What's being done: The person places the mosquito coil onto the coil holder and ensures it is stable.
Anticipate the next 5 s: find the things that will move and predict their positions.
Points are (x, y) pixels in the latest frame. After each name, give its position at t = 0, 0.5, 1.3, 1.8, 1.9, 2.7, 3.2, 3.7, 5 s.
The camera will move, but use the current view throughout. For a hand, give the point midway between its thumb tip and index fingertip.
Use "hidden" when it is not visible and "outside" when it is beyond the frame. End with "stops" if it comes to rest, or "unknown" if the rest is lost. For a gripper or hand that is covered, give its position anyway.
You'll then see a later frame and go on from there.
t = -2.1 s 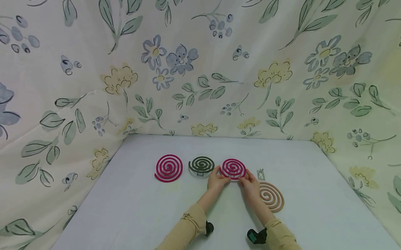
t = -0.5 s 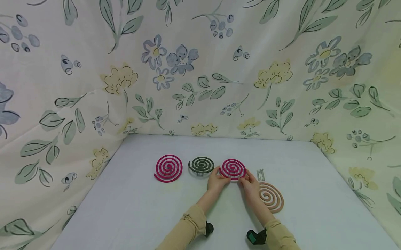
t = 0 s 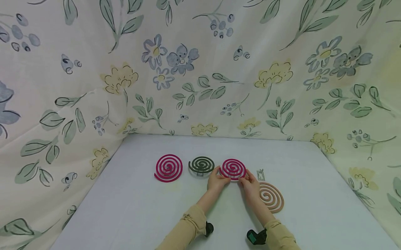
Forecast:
left hand: (225, 174) (225, 174) (225, 174) (225, 174) (225, 173) (224, 175) (224, 179) (231, 189) (252, 207)
right hand: (242, 173) (244, 174) (244, 175) (244, 175) (244, 175) (243, 177) (243, 184) (246, 195) (281, 200)

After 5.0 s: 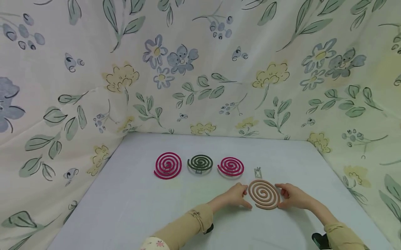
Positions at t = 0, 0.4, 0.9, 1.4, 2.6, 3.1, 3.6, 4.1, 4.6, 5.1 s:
tan spiral mosquito coil: (264, 194) (264, 194) (262, 188) (263, 175) (260, 168) stops
left hand: (249, 203) (251, 201) (252, 191) (254, 179) (251, 172) (251, 171) (252, 172) stops
right hand: (277, 197) (274, 198) (275, 192) (277, 180) (273, 173) stops

